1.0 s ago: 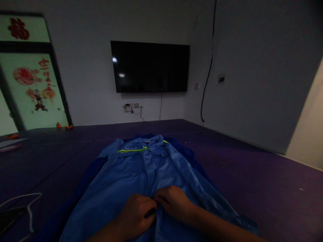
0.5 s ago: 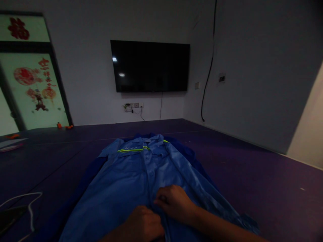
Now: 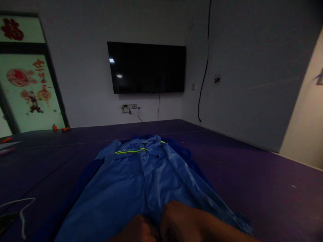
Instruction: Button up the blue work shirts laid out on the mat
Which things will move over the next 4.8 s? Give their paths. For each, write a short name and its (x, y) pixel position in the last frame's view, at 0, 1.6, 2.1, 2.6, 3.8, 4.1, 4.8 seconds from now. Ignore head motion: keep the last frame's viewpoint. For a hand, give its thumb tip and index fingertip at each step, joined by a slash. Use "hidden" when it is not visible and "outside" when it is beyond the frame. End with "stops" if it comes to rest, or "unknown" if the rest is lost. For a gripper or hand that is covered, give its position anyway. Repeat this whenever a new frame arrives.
left hand: outside (156, 212)/(149, 211) (150, 194)/(147, 200) (154, 204)/(150, 212) (153, 200)/(152, 207) (152, 201)/(152, 202) (151, 200)/(151, 199)
right hand: outside (155, 205)/(159, 209) (154, 202)/(155, 204) (153, 199)/(161, 203) (155, 197)/(159, 197) (156, 189)/(164, 194) (152, 203)/(161, 203)

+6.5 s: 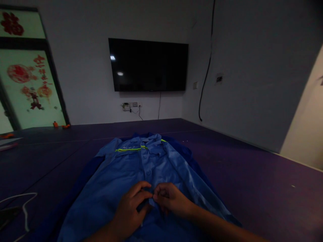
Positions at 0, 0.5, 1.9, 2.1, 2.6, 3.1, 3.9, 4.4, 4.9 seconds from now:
light blue work shirt: (147, 178) (147, 179) (147, 179) (147, 179) (147, 179) (146, 179) (146, 179) (145, 183) (145, 187)
left hand: (148, 205)/(155, 199) (150, 204)/(153, 200) (149, 201)/(150, 203) (148, 200)/(149, 201) (147, 200)/(149, 200) (147, 199)/(150, 199) (147, 211)/(151, 198) (138, 225)/(159, 219) outside/(146, 229)
right hand: (152, 197)/(154, 201) (151, 197)/(153, 198) (154, 200)/(154, 198) (153, 212)/(154, 198) (159, 204)/(155, 202) (156, 204)/(154, 207) (157, 201)/(155, 205) (179, 214)/(158, 211) (196, 235)/(180, 224)

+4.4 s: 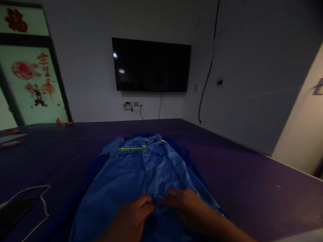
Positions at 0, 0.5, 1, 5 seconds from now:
light blue work shirt: (147, 179) (147, 183) (149, 174) (252, 167)
left hand: (142, 215)/(159, 210) (139, 237)/(148, 217) (125, 141)/(124, 136) (206, 186)/(208, 178)
right hand: (176, 206)/(158, 203) (189, 223)/(176, 214) (163, 143)/(163, 142) unknown

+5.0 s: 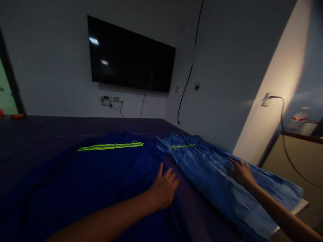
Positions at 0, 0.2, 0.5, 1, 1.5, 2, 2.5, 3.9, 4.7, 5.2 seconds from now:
dark blue work shirt: (103, 182) (103, 182) (103, 182) (90, 199) (87, 193) (98, 184) (98, 180) (97, 181) (98, 178) (99, 177)
left hand: (175, 191)/(178, 182) (118, 162)/(119, 159) (66, 168)/(61, 164) (29, 182)/(27, 188) (65, 158)/(68, 152) (107, 155)/(104, 154) (107, 154)/(107, 153) (105, 155)/(105, 150) (107, 153)/(111, 150) (106, 150)/(111, 148)

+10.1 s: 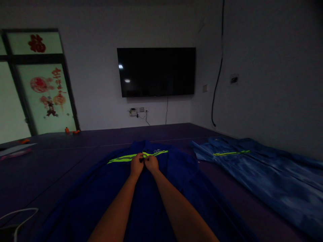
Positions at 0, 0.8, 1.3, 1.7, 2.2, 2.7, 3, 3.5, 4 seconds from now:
right hand: (147, 161)/(144, 163) (146, 159)/(144, 159) (146, 160)/(144, 160) (146, 160)/(144, 161) (146, 161)/(144, 162) (146, 160)/(144, 161) (146, 160)/(144, 156) (147, 162)/(142, 155) (147, 161)/(144, 154)

